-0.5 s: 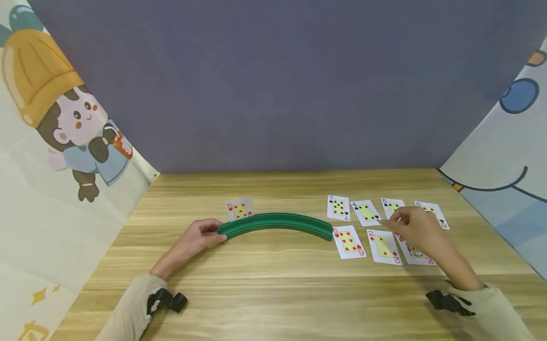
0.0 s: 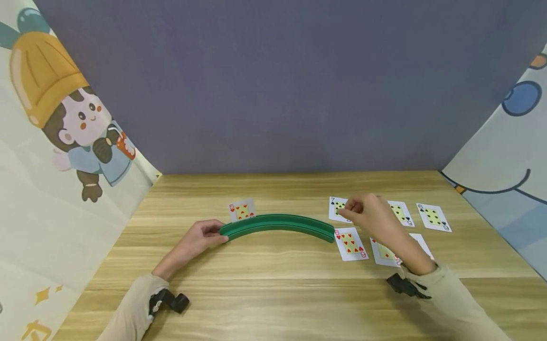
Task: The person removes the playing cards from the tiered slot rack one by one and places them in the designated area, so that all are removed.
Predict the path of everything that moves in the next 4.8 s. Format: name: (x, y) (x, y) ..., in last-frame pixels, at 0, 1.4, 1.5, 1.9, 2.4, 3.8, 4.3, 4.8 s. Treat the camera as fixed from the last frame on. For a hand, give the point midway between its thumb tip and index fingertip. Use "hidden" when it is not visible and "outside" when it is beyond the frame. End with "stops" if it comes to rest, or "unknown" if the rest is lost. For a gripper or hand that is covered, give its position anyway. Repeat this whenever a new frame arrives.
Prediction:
five of hearts playing card: (243, 211) (243, 211) (243, 212) (244, 212) (244, 212) (262, 203) (272, 204) (283, 204)
right hand: (346, 215) (251, 207) (250, 210) (253, 213) (253, 213) (272, 207) (283, 207) (296, 209)

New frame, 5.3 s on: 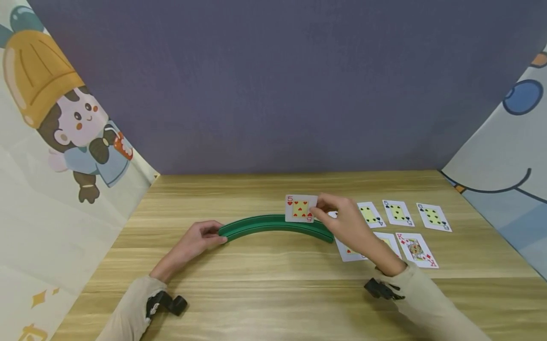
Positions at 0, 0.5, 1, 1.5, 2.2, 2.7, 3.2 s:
five of hearts playing card: (300, 208) (333, 213) (375, 214) (406, 215) (440, 228) (451, 248) (450, 251)
right hand: (314, 214) (347, 218) (391, 219) (422, 217) (459, 227) (470, 249) unknown

